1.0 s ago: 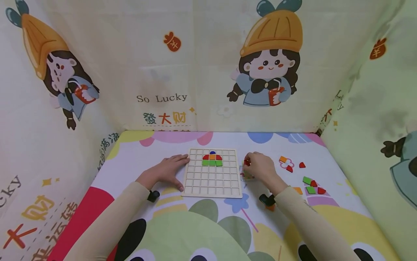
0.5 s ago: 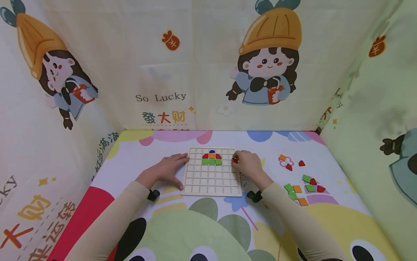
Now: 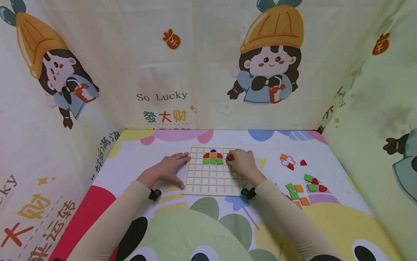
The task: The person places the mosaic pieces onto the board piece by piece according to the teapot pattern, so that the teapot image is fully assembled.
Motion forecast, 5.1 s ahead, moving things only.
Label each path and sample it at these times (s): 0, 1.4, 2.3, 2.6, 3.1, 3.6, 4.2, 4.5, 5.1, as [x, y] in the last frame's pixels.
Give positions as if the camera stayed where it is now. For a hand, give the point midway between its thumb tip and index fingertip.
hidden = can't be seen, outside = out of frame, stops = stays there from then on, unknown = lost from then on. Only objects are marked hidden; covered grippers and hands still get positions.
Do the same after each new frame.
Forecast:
right hand: [227, 163] [219, 161] [222, 160] [235, 156] [259, 161] [272, 181] [276, 202] [274, 207] [270, 209]

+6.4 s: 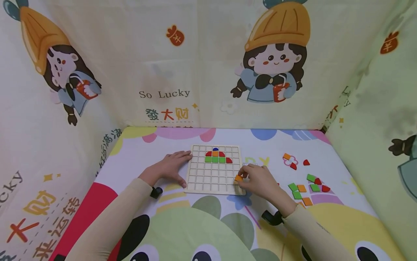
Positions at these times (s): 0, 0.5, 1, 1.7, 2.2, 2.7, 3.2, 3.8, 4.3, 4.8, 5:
orange square tile: [238, 178] [219, 168] [209, 165] stops
right hand: [239, 182] [218, 171] [209, 168] [208, 168] [208, 169] [213, 168] [224, 170] [249, 178] [269, 184] [292, 192] [294, 196]

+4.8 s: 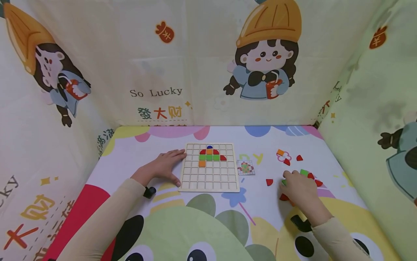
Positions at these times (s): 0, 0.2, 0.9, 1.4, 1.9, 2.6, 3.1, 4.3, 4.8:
green square tile: [284, 182] [284, 182] [283, 181] [275, 176] [257, 169] [228, 163] [213, 161] [209, 163] [209, 163]
right hand: [285, 187] [287, 191] [286, 187] [276, 180] [259, 173] [229, 166] [213, 163] [208, 166] [210, 169]

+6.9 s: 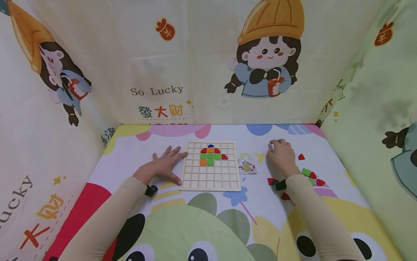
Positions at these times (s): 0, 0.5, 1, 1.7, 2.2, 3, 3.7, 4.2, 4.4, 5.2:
orange square tile: [280, 151] [279, 150] [277, 150] [272, 150] [261, 148] [249, 149] [234, 152] [221, 156] [218, 159] [218, 162]
right hand: [272, 147] [277, 150] [277, 152] [271, 152] [259, 150] [246, 151] [231, 153] [217, 159] [214, 161] [214, 164]

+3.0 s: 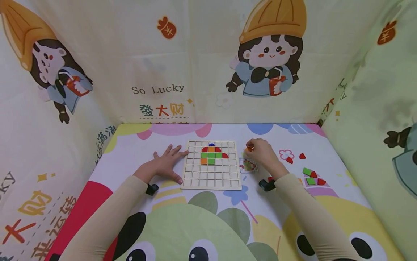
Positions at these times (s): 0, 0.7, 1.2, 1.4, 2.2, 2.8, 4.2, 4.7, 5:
orange square tile: [250, 148] [235, 151] [222, 155] [219, 158] [219, 161] hidden [218, 161] stops
right hand: [247, 150] [232, 152] [218, 158] [215, 160] [215, 163] [213, 167] [272, 160] [289, 162] [284, 163]

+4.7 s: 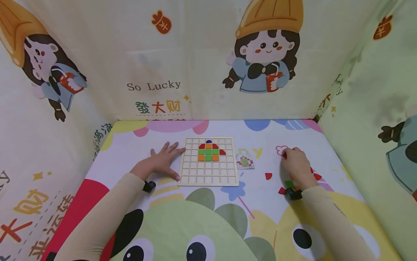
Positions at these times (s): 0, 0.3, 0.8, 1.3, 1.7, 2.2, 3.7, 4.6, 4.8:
red quarter-circle tile: [285, 155] [281, 155] [271, 157] [260, 155] [250, 154] [242, 149] [229, 158] stops
right hand: [285, 158] [281, 159] [270, 159] [258, 158] [249, 156] [241, 151] [231, 157] [258, 157] [263, 160]

